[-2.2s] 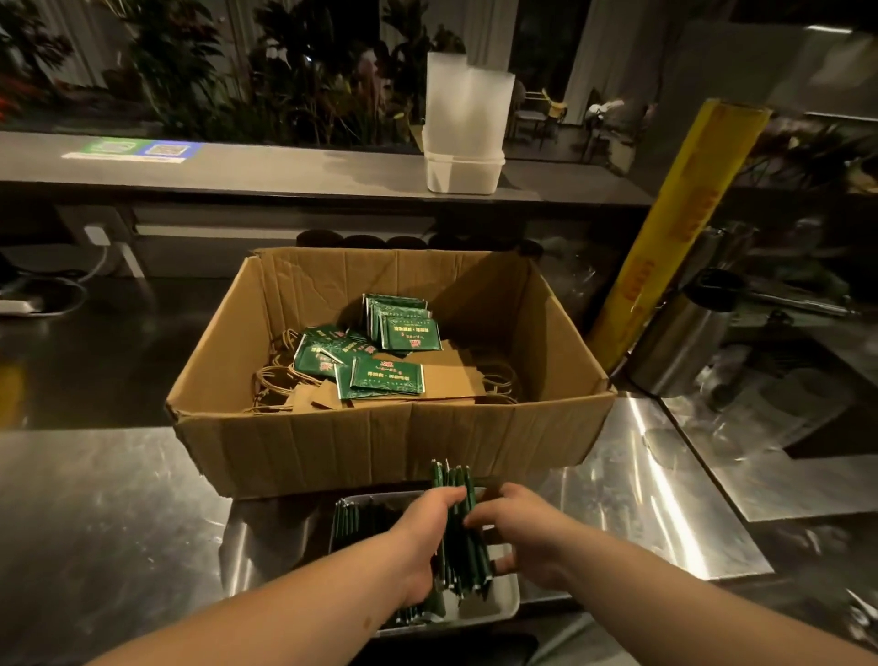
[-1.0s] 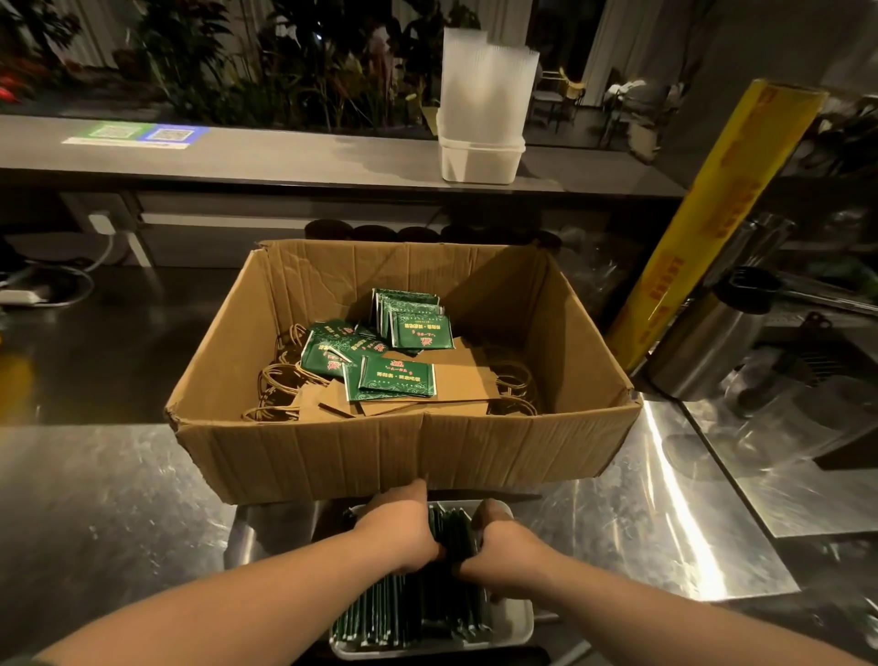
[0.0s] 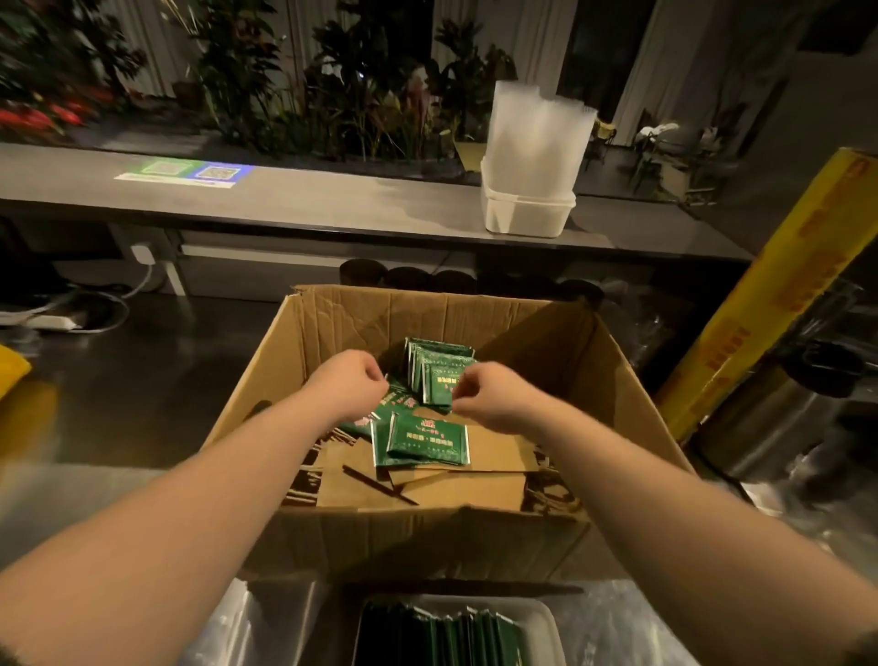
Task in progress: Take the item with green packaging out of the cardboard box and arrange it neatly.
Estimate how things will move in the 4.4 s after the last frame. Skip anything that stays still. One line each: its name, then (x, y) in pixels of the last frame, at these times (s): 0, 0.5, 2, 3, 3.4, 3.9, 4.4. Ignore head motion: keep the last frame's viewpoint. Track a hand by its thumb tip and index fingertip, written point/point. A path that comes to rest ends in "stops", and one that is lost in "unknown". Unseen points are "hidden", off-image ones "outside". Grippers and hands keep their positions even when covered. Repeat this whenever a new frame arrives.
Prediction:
stack of green packets: (440, 372) (440, 372) (440, 372) (344, 405) (350, 409) stops
left hand: (387, 384)/(390, 387) (380, 436)/(371, 432) (350, 360)/(358, 381) (356, 357)/(365, 370) (360, 366)/(362, 356) (360, 364)/(365, 358) (363, 356)/(375, 372)
right hand: (452, 410)/(451, 401) (457, 436)/(459, 404) (385, 435)/(417, 414) (404, 348)/(402, 351) (459, 400)/(464, 369) (467, 422)/(478, 391) (460, 390)/(459, 381)

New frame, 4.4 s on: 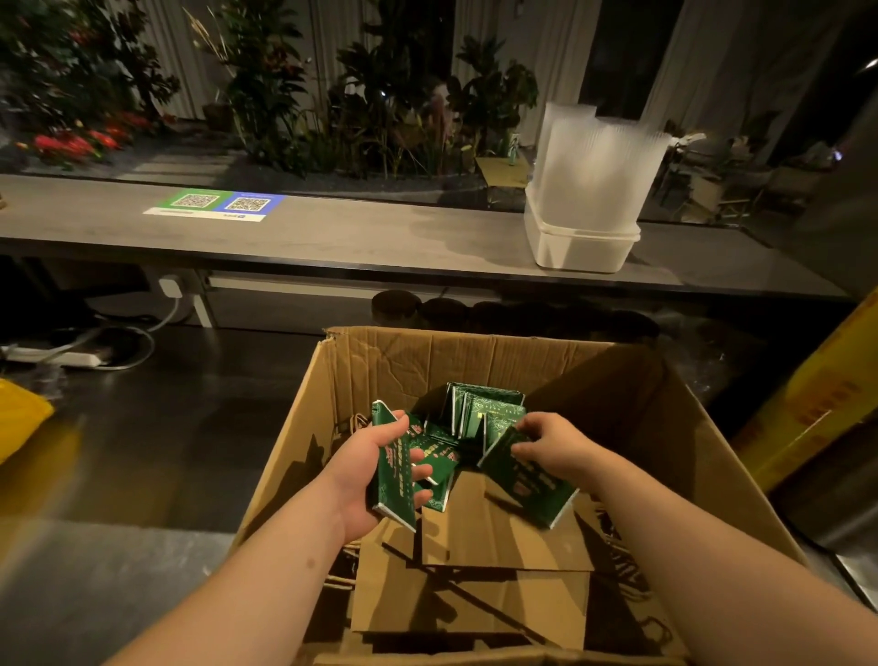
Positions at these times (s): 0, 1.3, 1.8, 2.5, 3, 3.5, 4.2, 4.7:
stack of green packets: (394, 467) (396, 456) (392, 451) (386, 449) (387, 449) (386, 455) (389, 457) (408, 448)
left hand: (408, 418)/(420, 432) (399, 401)/(428, 423) (395, 441)/(418, 433) (391, 408)/(411, 424) (387, 401)/(414, 423) (394, 419)/(413, 431) (401, 418)/(417, 435) (400, 426)/(426, 426)
right hand: (513, 448)/(510, 436) (484, 430)/(475, 428) (503, 421)/(518, 408) (547, 410)/(550, 400) (413, 466)/(410, 474) (505, 411)/(507, 372) (513, 411)/(506, 414) (447, 436)/(434, 462)

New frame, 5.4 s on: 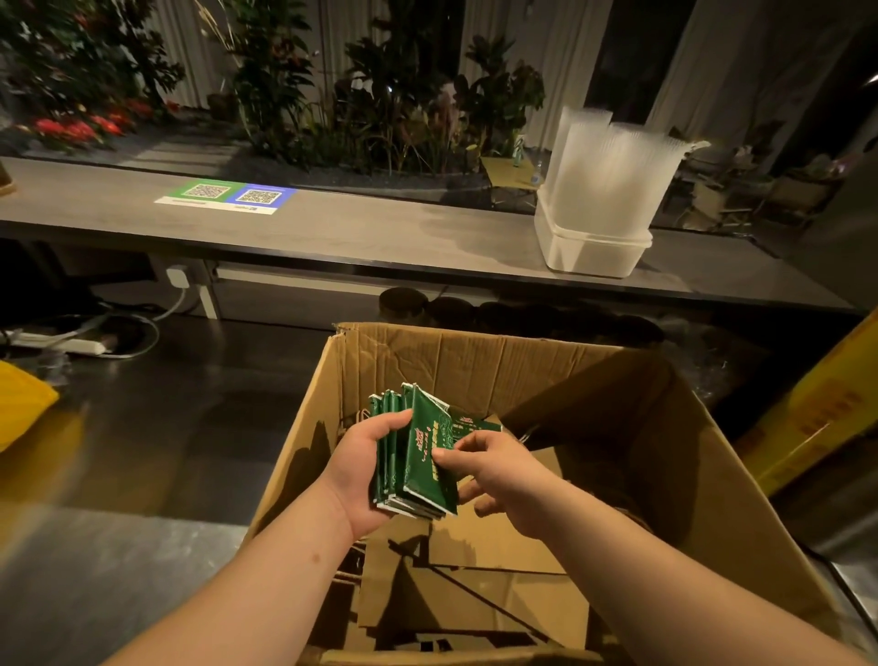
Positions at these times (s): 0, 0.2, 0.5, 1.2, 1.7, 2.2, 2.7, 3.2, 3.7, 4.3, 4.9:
stack of green packets: (413, 453) (420, 458) (460, 467) outside outside outside outside outside outside hidden hidden
stack of green packets: (442, 464) (442, 464) (442, 464) (442, 464) (442, 464) (442, 464) (442, 464) (442, 464) (442, 464) (426, 452) (418, 443)
left hand: (412, 417)/(439, 426) (424, 417)/(446, 432) (482, 430)/(474, 430) outside outside outside outside outside outside (390, 453)/(366, 417) (392, 436)/(385, 424)
right hand: (431, 450)/(445, 458) (436, 446)/(451, 454) (484, 441)/(495, 437) outside outside outside outside outside outside (488, 453)/(485, 426) (470, 404)/(465, 400)

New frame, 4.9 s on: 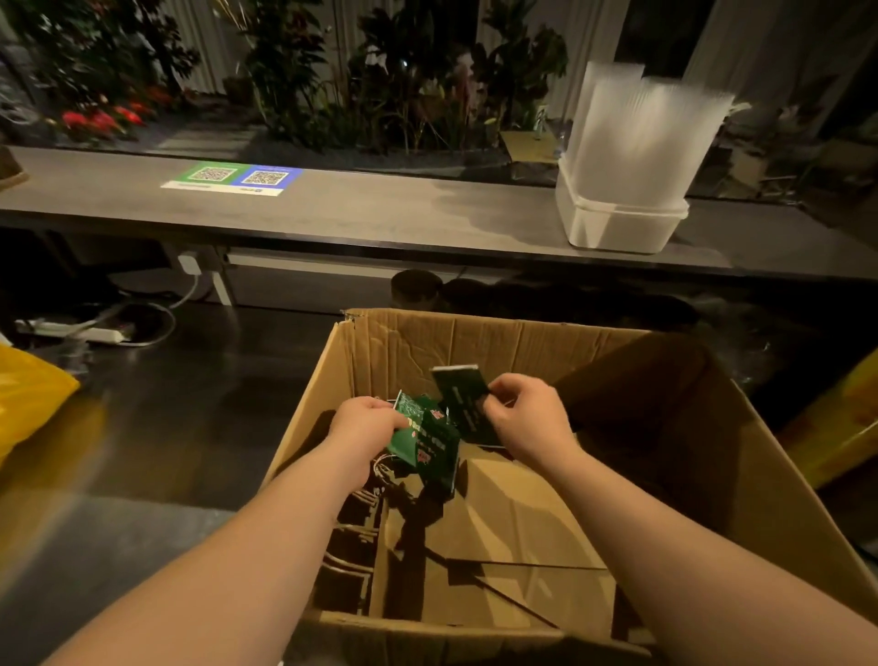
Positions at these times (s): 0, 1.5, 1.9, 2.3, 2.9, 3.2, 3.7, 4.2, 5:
stack of green packets: (429, 434) (373, 387) (394, 401) (396, 402) (366, 391) (364, 393) (396, 415) (398, 415) (410, 414)
left hand: (403, 426)/(396, 413) (360, 361)/(376, 356) (377, 355)/(424, 372) (394, 376)/(415, 371) (365, 355)/(382, 352) (370, 358)/(387, 356) (402, 372)/(428, 390) (402, 379)/(419, 387) (396, 358)/(444, 382)
right hand: (485, 393)/(480, 389) (470, 403)/(459, 390) (482, 368)/(471, 348) (431, 388)/(389, 355) (412, 447)/(414, 441) (449, 367)/(448, 357) (437, 324)/(436, 338) (484, 451)/(479, 428) (461, 398)/(449, 370)

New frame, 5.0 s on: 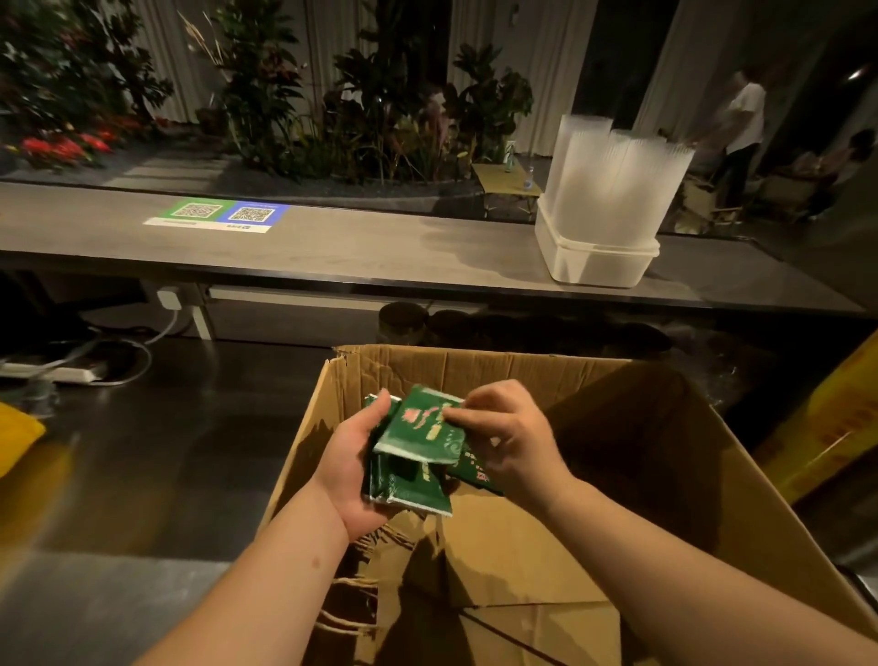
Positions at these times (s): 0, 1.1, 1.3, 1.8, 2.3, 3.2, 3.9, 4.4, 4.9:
stack of green packets: (410, 453) (405, 449) (420, 461) (580, 514) (637, 549) (689, 604) outside outside outside
left hand: (395, 396)/(442, 419) (419, 422)/(431, 430) (412, 403)/(446, 440) (530, 476)/(591, 490) (563, 487)/(636, 517) (603, 537)/(721, 568) outside outside outside
right hand: (459, 434)/(447, 407) (406, 435)/(407, 416) (391, 460)/(421, 426) (562, 497)/(571, 429) (641, 591)/(653, 477) (695, 618)/(683, 497) outside outside outside

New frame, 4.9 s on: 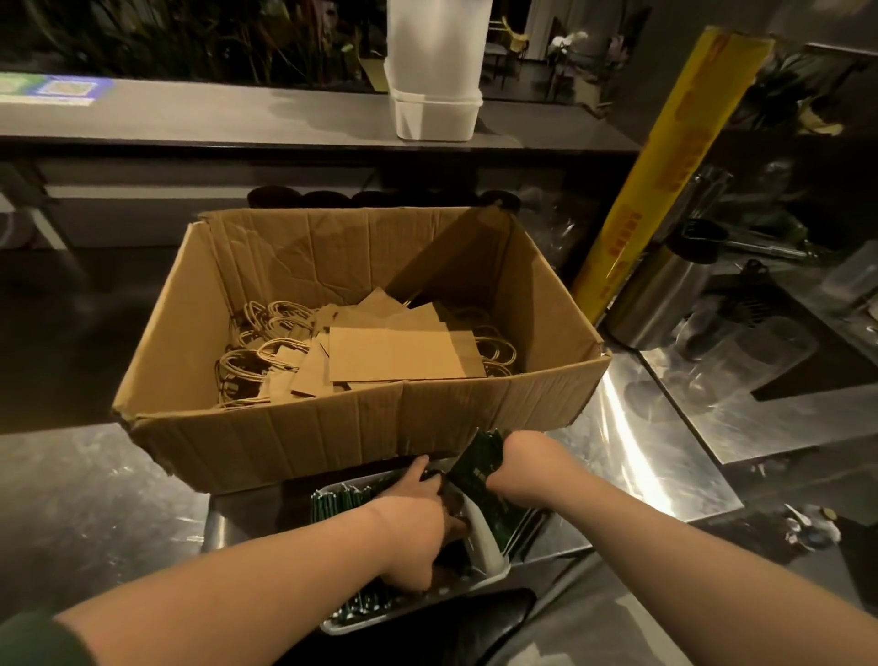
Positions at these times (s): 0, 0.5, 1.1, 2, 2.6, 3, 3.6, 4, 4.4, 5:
white plastic tray: (410, 549) (410, 549) (410, 549) (410, 549) (410, 549) (423, 540) (453, 545) (462, 400) (498, 219) (561, 95)
stack of green packets: (494, 492) (472, 498) (460, 509) (492, 510) (492, 510) hidden hidden hidden hidden hidden
left hand: (428, 556)/(447, 528) (434, 557)/(466, 517) (433, 540)/(454, 494) (460, 546)/(467, 490) (457, 541)/(469, 484) (321, 529)/(298, 524) (351, 540)/(348, 553) (328, 360)/(328, 385) (414, 127)/(410, 158) (496, 105)/(501, 110)
right hand: (490, 475)/(496, 470) (472, 486)/(474, 440) (477, 512)/(476, 449) (490, 497)/(499, 477) (502, 487)/(495, 485) (498, 511)/(489, 479) (544, 500)/(537, 498) (583, 361)/(576, 365) (612, 193)/(595, 200) (589, 109)/(586, 102)

